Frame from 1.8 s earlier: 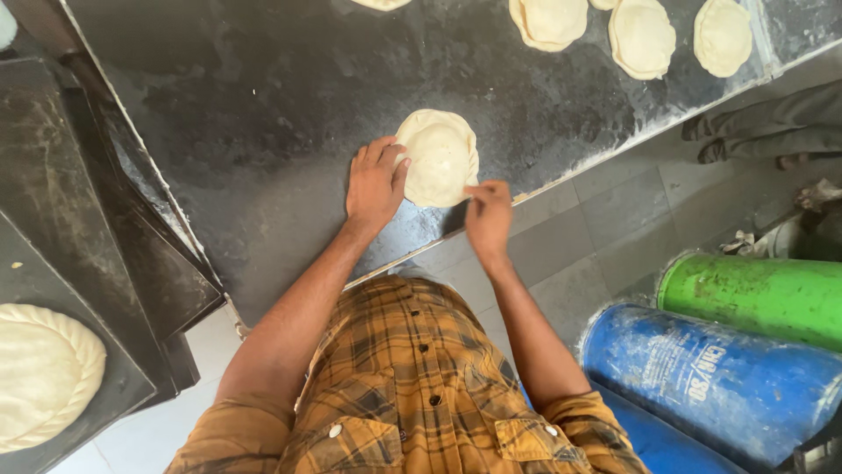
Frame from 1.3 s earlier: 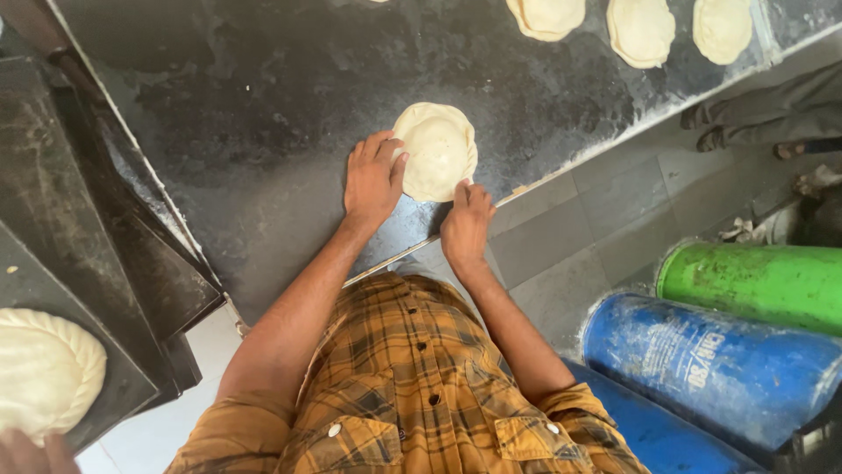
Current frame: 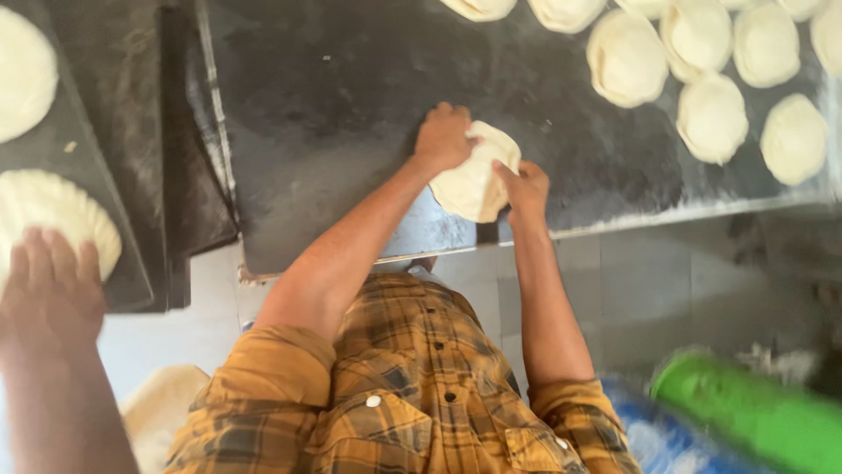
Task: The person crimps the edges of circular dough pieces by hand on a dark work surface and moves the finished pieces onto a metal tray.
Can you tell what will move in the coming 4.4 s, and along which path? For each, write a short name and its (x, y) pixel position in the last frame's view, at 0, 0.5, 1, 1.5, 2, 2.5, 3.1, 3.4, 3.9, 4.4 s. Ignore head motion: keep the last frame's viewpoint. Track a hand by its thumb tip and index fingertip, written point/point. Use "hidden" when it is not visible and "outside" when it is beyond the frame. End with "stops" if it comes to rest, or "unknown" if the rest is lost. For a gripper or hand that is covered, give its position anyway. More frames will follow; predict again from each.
round filled dough pie: (475, 171) (488, 157) (500, 147) (458, 153) (458, 153) (456, 152) (455, 150) stops
left hand: (479, 140)/(465, 125) (485, 155)/(484, 119) (489, 149)/(461, 117) (386, 157)/(377, 161) stops
right hand: (498, 166)/(506, 165) (492, 170)/(521, 146) (517, 138)/(525, 101) (503, 135)/(505, 123) (510, 147)/(512, 127) (508, 173)/(495, 155) (498, 179)/(492, 161) (493, 163)/(501, 151) (492, 169)/(500, 156) (485, 187)/(495, 174)

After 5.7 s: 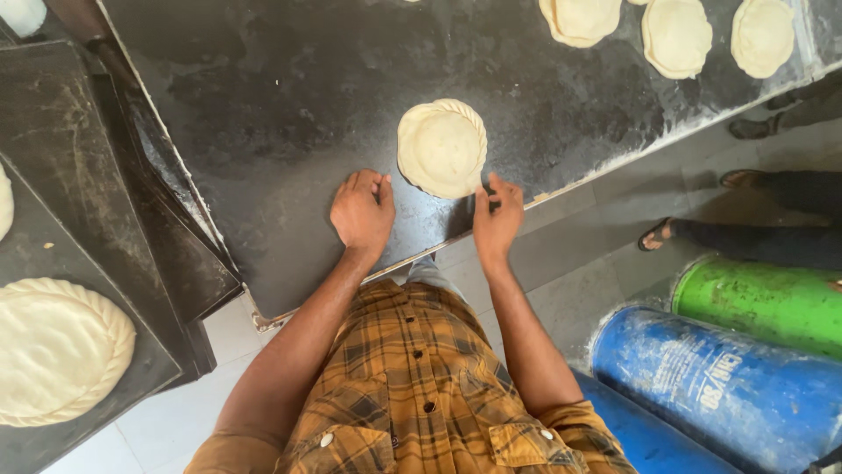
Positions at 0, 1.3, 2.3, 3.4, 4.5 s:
round filled dough pie: (442, 149) (446, 149) (443, 124) stops
left hand: (386, 178)/(379, 185) (447, 137)/(448, 79) (395, 144)/(378, 130) (399, 147)/(384, 134) (397, 146)/(387, 136)
right hand: (476, 193)/(483, 180) (459, 147)/(490, 122) (498, 147)/(484, 121) (489, 145)/(484, 131) (482, 146)/(490, 139)

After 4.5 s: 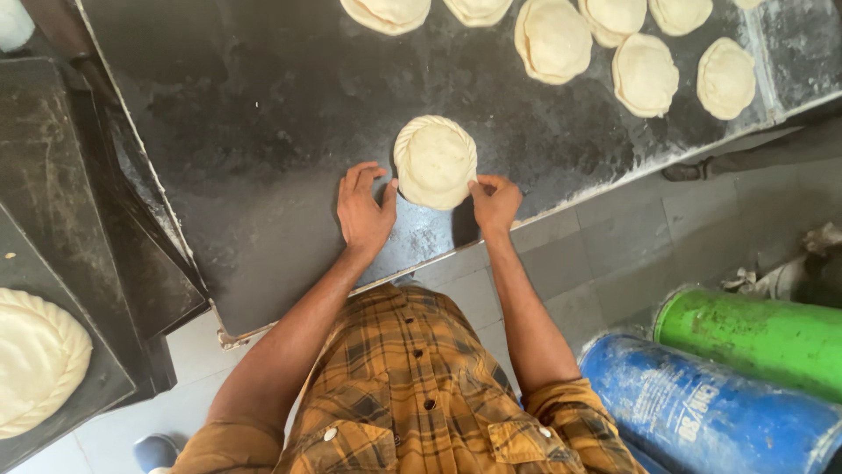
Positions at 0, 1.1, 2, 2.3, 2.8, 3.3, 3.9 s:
round filled dough pie: (435, 162) (438, 162) (443, 164) (438, 169) (422, 154) stops
left hand: (392, 184)/(382, 174) (397, 186)/(389, 176) (452, 147)/(443, 118) (439, 153)/(442, 105) (376, 170)/(357, 152) (372, 171)/(360, 160) (374, 168)/(365, 159)
right hand: (472, 184)/(480, 178) (472, 196)/(483, 189) (458, 165)/(471, 157) (452, 171)/(479, 154) (467, 145)/(467, 130) (472, 163)/(460, 151) (468, 177)/(457, 156)

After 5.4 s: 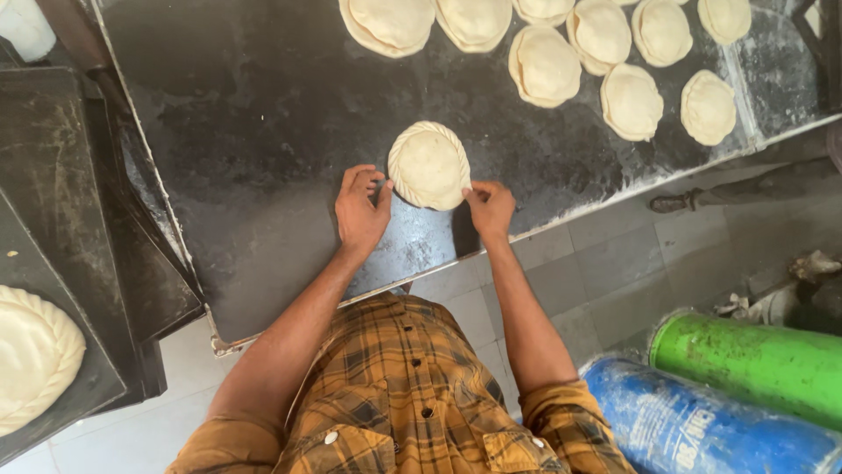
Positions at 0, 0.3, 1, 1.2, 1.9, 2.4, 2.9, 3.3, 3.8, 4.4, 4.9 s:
round filled dough pie: (429, 165) (429, 163) (433, 164) (434, 164) (435, 165) (436, 163) (428, 166) (416, 164) (402, 170) (407, 170) (410, 170)
left hand: (388, 184)/(379, 176) (390, 182)/(382, 175) (396, 184)/(389, 178) (397, 184)/(391, 179) (400, 184)/(393, 178) (401, 171)/(389, 156) (433, 156)/(426, 121) (402, 167)/(379, 136) (349, 186)/(337, 177) (355, 188)/(346, 181) (361, 189)/(352, 182)
right hand: (465, 191)/(473, 182) (463, 211)/(461, 194) (457, 215)/(457, 194) (460, 202)/(472, 194) (456, 204)/(465, 202) (455, 209)/(449, 198) (440, 168)/(463, 164) (434, 153)/(457, 120) (443, 159)/(444, 146) (447, 168)/(451, 156) (468, 167)/(459, 161)

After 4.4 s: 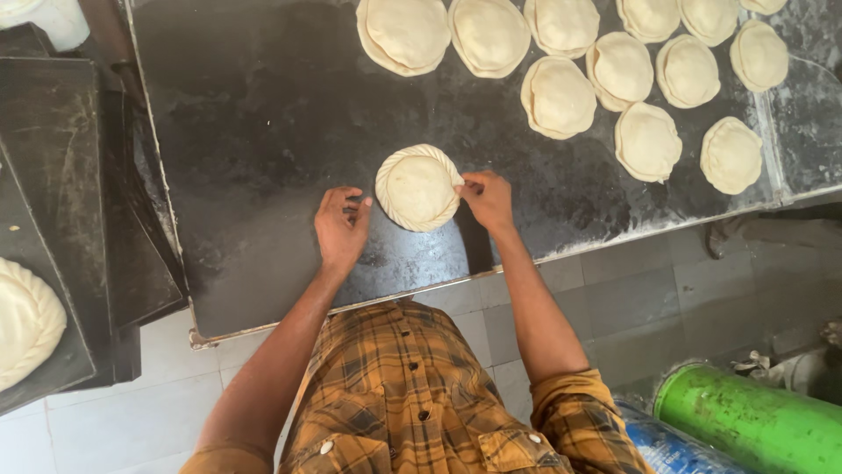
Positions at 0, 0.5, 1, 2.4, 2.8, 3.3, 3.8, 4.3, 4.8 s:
round filled dough pie: (418, 187) (422, 187) (423, 186) (424, 187) (419, 186) (414, 185) (430, 176) stops
left hand: (367, 200)/(359, 192) (373, 202)/(365, 194) (377, 202)/(369, 195) (382, 201)/(373, 196) (400, 214)/(389, 186) (429, 232)/(418, 180) (346, 187)/(345, 176) (374, 201)/(368, 191) (362, 196)/(363, 192)
right hand: (458, 187)/(463, 176) (479, 189)/(471, 182) (466, 211)/(457, 202) (458, 211)/(452, 209) (441, 204)/(449, 172) (399, 266)/(427, 181) (407, 231)/(434, 154) (397, 212)/(421, 138) (370, 244)/(397, 176)

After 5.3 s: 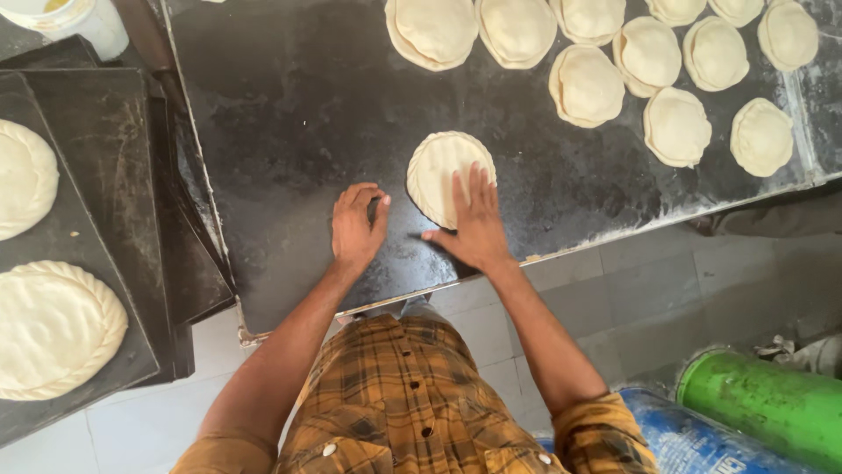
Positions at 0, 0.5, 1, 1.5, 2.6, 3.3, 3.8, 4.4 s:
round filled dough pie: (451, 179) (460, 178) (467, 172) (460, 175) (452, 172) (448, 167) (462, 175) (399, 166)
left hand: (385, 198)/(380, 193) (396, 197)/(388, 191) (400, 191)/(396, 189) (404, 191)/(396, 179) (424, 219)/(405, 171) (448, 136)/(431, 118) (459, 175)/(459, 147) (397, 162)/(380, 151)
right hand: (422, 237)/(459, 171) (435, 195)/(468, 136) (408, 234)/(433, 158) (463, 194)/(489, 151) (436, 219)/(439, 156) (459, 145)/(470, 118) (481, 165)/(489, 145) (440, 161)/(406, 116)

